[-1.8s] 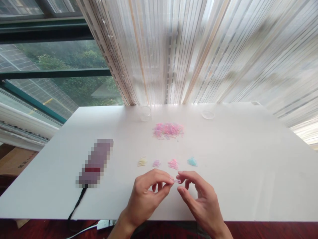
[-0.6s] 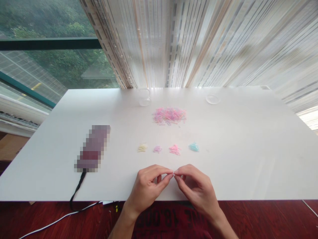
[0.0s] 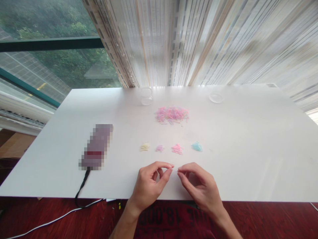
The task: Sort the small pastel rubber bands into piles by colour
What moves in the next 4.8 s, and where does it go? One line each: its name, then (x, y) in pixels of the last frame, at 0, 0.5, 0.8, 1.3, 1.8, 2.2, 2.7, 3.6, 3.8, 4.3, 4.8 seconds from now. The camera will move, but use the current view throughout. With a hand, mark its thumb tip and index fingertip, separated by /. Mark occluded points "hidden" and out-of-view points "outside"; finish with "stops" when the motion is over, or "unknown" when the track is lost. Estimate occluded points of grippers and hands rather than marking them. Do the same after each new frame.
purple rubber band: (173, 168) (160, 151) (161, 149) hidden hidden hidden hidden hidden hidden hidden hidden
left hand: (169, 170)/(172, 169) (157, 153)/(158, 153) (160, 151)/(160, 150) (161, 153)/(158, 146) (168, 164)/(166, 156) (174, 175)/(178, 176) (172, 174)/(175, 176) (173, 174)/(177, 175) (173, 174)/(176, 176) (174, 174)/(176, 176) (166, 173)/(167, 174)
right hand: (181, 174)/(178, 173) (183, 172)/(182, 173) (185, 172)/(183, 173) (184, 172)/(182, 173) (185, 171)/(182, 172) (184, 170)/(182, 167) (195, 146)/(192, 148) (185, 154)/(180, 147) (172, 153)/(170, 151) (190, 147)/(185, 149) (170, 155)/(166, 151)

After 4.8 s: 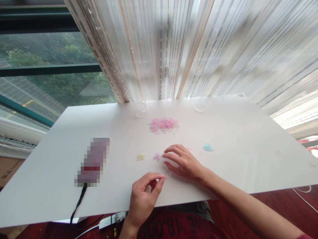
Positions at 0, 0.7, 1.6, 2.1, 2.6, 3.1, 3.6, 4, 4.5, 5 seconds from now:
pink rubber band: (168, 175) (157, 178) (172, 173) (171, 174) (185, 157) (189, 153) hidden hidden hidden hidden
purple rubber band: hidden hidden hidden hidden hidden hidden hidden hidden (156, 132) (170, 153)
left hand: (162, 179)/(164, 180) (154, 180)/(155, 180) (169, 175)/(170, 170) (168, 174)/(172, 173) (167, 172)/(169, 173) (168, 173)/(170, 174) (169, 172)/(172, 173) (152, 135)/(154, 134) (153, 133)/(154, 135) (167, 155)/(168, 156)
right hand: (165, 161)/(161, 158) (162, 156)/(155, 154) (175, 173)/(172, 175) (174, 176)/(170, 178) (188, 162)/(185, 162) (192, 157)/(192, 154) (188, 155)/(186, 148) (197, 164)/(193, 158) (198, 162)/(194, 160) (197, 163)/(193, 164)

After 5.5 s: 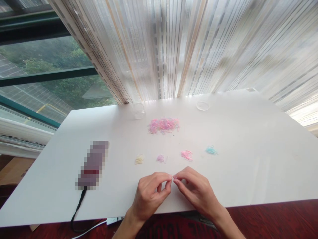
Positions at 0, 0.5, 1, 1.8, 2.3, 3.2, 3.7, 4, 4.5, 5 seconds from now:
purple rubber band: (172, 179) (173, 177) (173, 178) (172, 176) (160, 161) hidden hidden hidden hidden hidden
pink rubber band: hidden hidden hidden hidden hidden hidden (154, 130) (154, 128) (165, 151) (176, 175)
left hand: (168, 180)/(172, 181) (169, 180)/(172, 180) (170, 181)/(172, 180) (167, 177)/(170, 177) (157, 164)/(159, 162) (149, 141)/(152, 138) (151, 129)/(153, 129) (151, 128)/(153, 128) (162, 150)/(164, 150) (175, 177)/(177, 175)
right hand: (177, 179)/(173, 181) (177, 179)/(175, 181) (176, 180)/(173, 181) (178, 178)/(175, 180) (179, 176)/(175, 180) (178, 176)/(176, 179) (180, 177)/(177, 181) (180, 177)/(177, 181) (180, 175)/(177, 174) (179, 176)/(175, 176)

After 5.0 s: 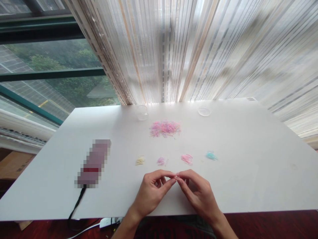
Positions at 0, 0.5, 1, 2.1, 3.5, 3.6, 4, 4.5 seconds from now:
pink rubber band: (176, 177) (175, 177) (175, 179) (193, 158) hidden hidden hidden hidden
left hand: (175, 180)/(177, 178) (172, 179)/(173, 177) (173, 180)/(174, 181) (171, 179)/(173, 177) (157, 130)/(159, 126) (156, 128)/(158, 123) (154, 125)/(155, 126) (156, 123)/(155, 125)
right hand: (179, 179)/(176, 178) (179, 180)/(175, 181) (177, 180)/(174, 180) (195, 158)/(195, 159) (197, 167)/(194, 169) stops

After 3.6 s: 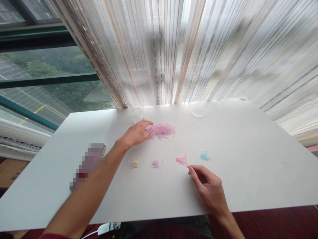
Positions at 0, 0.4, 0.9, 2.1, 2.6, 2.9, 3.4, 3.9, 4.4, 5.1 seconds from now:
purple rubber band: hidden (151, 127) (151, 125) (170, 180) (168, 179) (168, 179) (168, 178) (168, 178) (168, 179) (169, 180)
left hand: (151, 131)/(153, 125) (149, 128)/(151, 129) (150, 126)/(150, 127) (167, 182)/(170, 183) (166, 182)/(167, 182) (165, 181)/(166, 181) (165, 180)/(167, 180) (164, 178)/(166, 178) (165, 179)/(167, 180) (167, 183)/(167, 181)
right hand: (191, 169)/(187, 171) (190, 169)/(186, 171) (190, 169)/(187, 171) (174, 180)/(173, 180) (173, 180)/(172, 183) (174, 180)/(173, 183) (176, 178)/(173, 179) (175, 179)/(173, 180) (172, 181)/(170, 182) (173, 179)/(171, 182)

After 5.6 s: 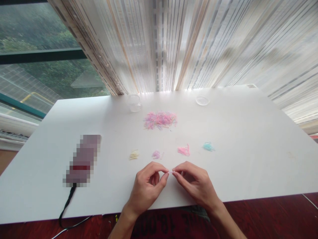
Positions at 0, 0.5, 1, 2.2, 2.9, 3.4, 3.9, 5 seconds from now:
purple rubber band: (169, 172) (169, 174) (170, 174) (164, 169) (164, 172) (164, 170) (155, 154) hidden
pink rubber band: (172, 172) (172, 173) (173, 173) (167, 170) (167, 172) (167, 168) (167, 166) (186, 157)
left hand: (166, 173)/(168, 174) (164, 175)/(165, 176) (166, 176)/(166, 177) (159, 169)/(162, 172) (160, 171)/(160, 171) (159, 171)/(160, 171) (152, 157)/(153, 153) (152, 158)/(152, 152)
right hand: (175, 171)/(173, 174) (175, 174)/(172, 176) (177, 174)/(174, 177) (169, 169)/(167, 171) (170, 171)/(168, 174) (170, 168)/(168, 170) (172, 166)/(168, 168) (189, 161)/(187, 160)

